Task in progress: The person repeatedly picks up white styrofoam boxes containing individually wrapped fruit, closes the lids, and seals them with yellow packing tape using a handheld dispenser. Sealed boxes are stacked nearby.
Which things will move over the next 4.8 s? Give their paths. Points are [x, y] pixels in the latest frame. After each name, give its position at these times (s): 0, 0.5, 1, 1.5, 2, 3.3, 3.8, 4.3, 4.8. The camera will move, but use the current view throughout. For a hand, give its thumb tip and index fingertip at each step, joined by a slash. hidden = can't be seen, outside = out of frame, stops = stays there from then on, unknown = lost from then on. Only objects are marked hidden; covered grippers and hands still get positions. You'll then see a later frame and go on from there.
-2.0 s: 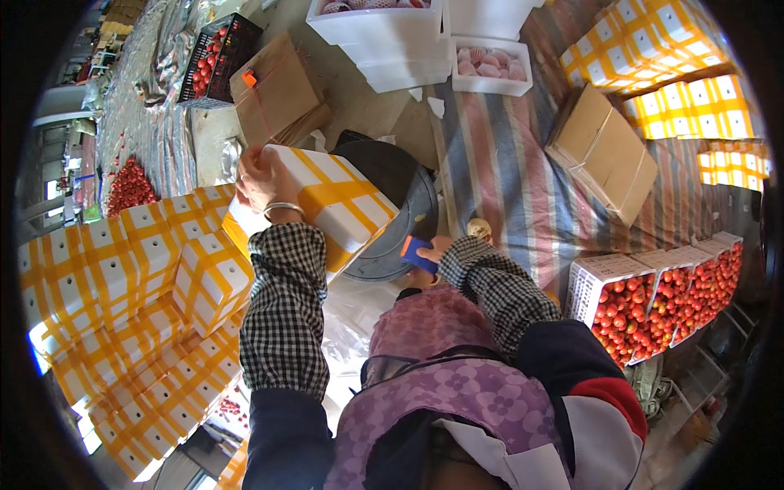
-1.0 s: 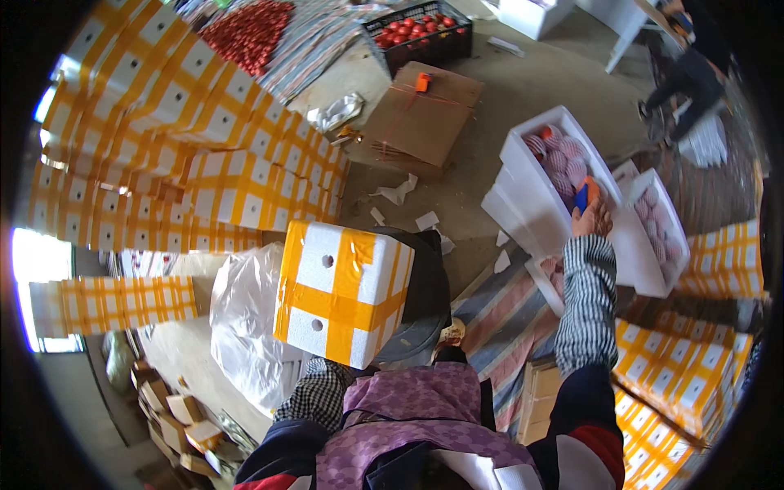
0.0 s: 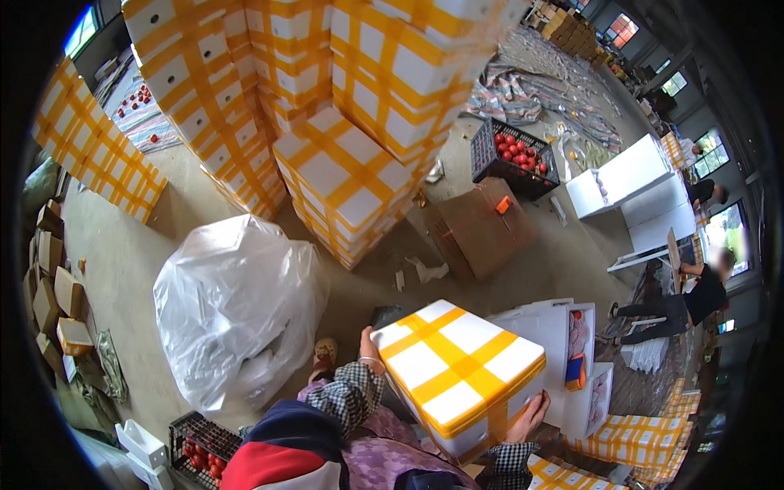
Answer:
white foam box with crossed yellow tape: [459, 374] [344, 138] [350, 125] [367, 158] stops
blue and orange tape dispenser: [576, 371] [576, 371] [576, 371] [576, 371] [580, 368] [547, 401] [498, 396] [520, 394] [518, 401]
white foam box of wrapped fruit: [566, 347] [566, 347] [566, 347] [566, 347] [566, 347] [512, 364] [423, 369] [439, 378] [432, 378]
left hand: [369, 325]/[393, 328] [282, 101]/[273, 98] [309, 115]/[286, 99] [352, 189]/[346, 167] [486, 302]/[484, 289] [482, 357]/[477, 354] [365, 379]/[361, 370] [279, 361]/[274, 358] [265, 327]/[264, 328]
right hand: [540, 395]/[544, 388] [445, 172]/[440, 174] [382, 177]/[415, 163] [446, 384]/[449, 384] [574, 373]/[577, 376] [530, 404]/[536, 410] [470, 408]/[494, 402] [499, 407]/[517, 398] [496, 411]/[515, 405]

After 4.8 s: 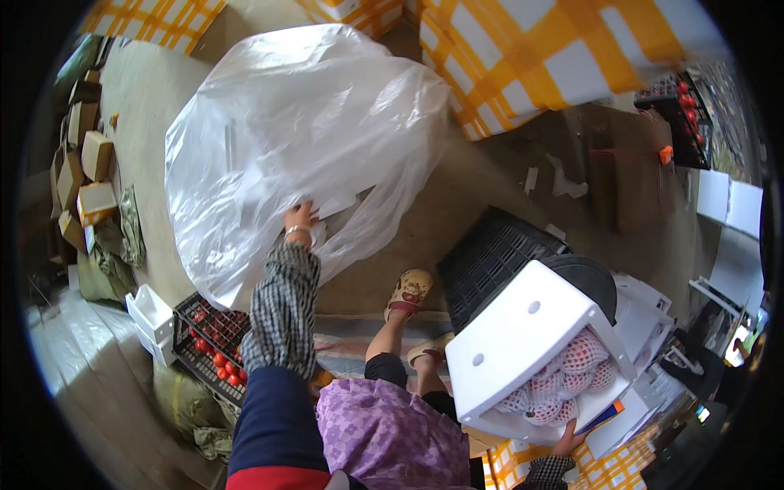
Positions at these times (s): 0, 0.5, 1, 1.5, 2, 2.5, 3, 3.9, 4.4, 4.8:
blue and orange tape dispenser: [600, 419] [583, 419] [586, 415] [575, 425] [594, 422] [605, 424] [608, 414] [567, 430] [568, 425] [583, 420]
white foam box of wrapped fruit: [539, 358] [547, 363] [563, 346] [563, 346] hidden hidden hidden [549, 396] [563, 397] [559, 400]
white foam lid: hidden [338, 307] [512, 419] [552, 348] [508, 341] [506, 337] [504, 332] [594, 420] [607, 426] [603, 427]
left hand: [312, 201]/[310, 201] [248, 382]/[262, 369] [441, 430]/[466, 435] [469, 446]/[469, 393] [430, 400]/[438, 366] [433, 393]/[435, 363] [456, 367]/[434, 336] [612, 398]/[615, 388] [603, 406]/[613, 404] [612, 394]/[625, 391]
right hand: [576, 422]/[593, 418] [556, 420]/[573, 422] [571, 419]/[577, 409] [568, 439]/[566, 427] [581, 438]/[583, 429] [593, 432]/[592, 431] [593, 422]/[594, 423] [561, 448]/[561, 435] [567, 431]/[566, 434] [584, 423]/[579, 430]

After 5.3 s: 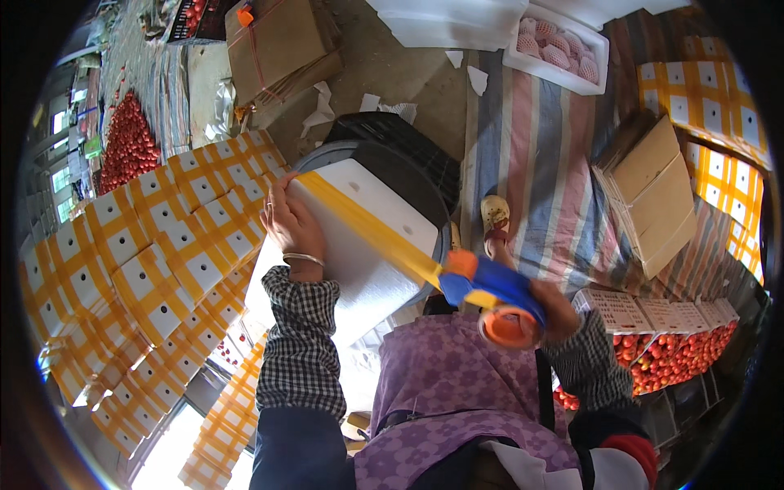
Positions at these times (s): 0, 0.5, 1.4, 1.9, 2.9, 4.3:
blue and orange tape dispenser: [492, 294] [445, 307] [431, 266] [444, 255] [474, 319] [464, 308]
white foam box of wrapped fruit: [361, 239] [361, 253] [337, 258] [376, 269] [369, 258] [392, 232]
white foam lid: [333, 269] [344, 281] [316, 282] [353, 290] [357, 289] [375, 263]
left hand: [287, 192]/[295, 176] [343, 220]/[350, 197] [371, 349]/[366, 312] [420, 301]/[369, 264] [332, 234]/[336, 213] [435, 274]/[406, 223]
right hand: [532, 274]/[501, 285] [484, 317]/[453, 321] [471, 270]/[446, 278] [478, 233]/[461, 249] [510, 324]/[487, 326] [500, 312]/[474, 314]

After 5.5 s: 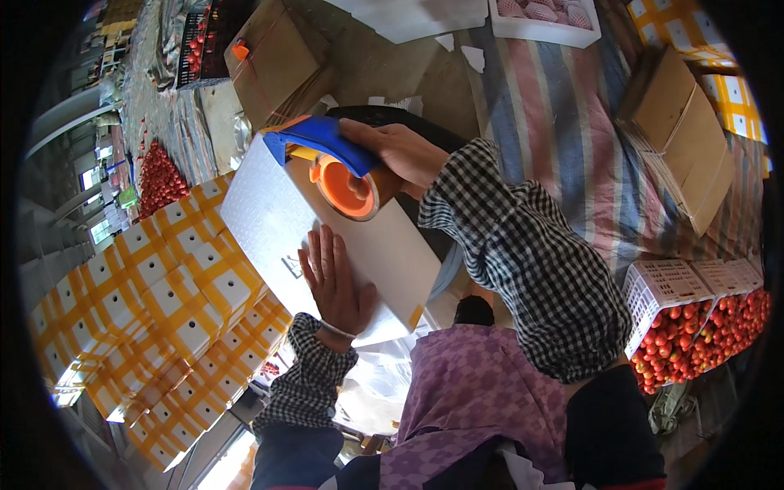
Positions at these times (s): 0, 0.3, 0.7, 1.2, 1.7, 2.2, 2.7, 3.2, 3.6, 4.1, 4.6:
blue and orange tape dispenser: [331, 159] [465, 289] [485, 325] [473, 304] [503, 265] [504, 210] [457, 237] [447, 226] [424, 166] [545, 280] [489, 212]
white foam box of wrapped fruit: [349, 239] [334, 232] [345, 232] [337, 241] [350, 247] [342, 233] [341, 229] [363, 249] [375, 236] [359, 273] [371, 219]
white foam lid: [300, 245] [300, 256] [313, 255] [311, 267] [328, 277] [318, 265] [320, 264] [336, 273] [330, 253] [344, 311] [338, 243]
left hand: [370, 281]/[337, 235] [350, 263]/[313, 225] [372, 272]/[376, 246] [391, 266]/[388, 247] [255, 203]/[260, 195] [372, 261]/[355, 229] [368, 235]/[359, 202] [359, 203]/[374, 176] [413, 326]/[428, 294] [239, 205]/[238, 200] [250, 247]/[236, 242]
right hand: [345, 126]/[345, 158] [497, 272]/[474, 283] [509, 309]/[498, 322] [483, 314]/[494, 292] [528, 265]/[520, 271] [539, 209]/[504, 213] [488, 231]/[468, 243] [477, 217]/[457, 230] [437, 140]/[436, 167] [571, 264]/[549, 273] [515, 189]/[500, 205]

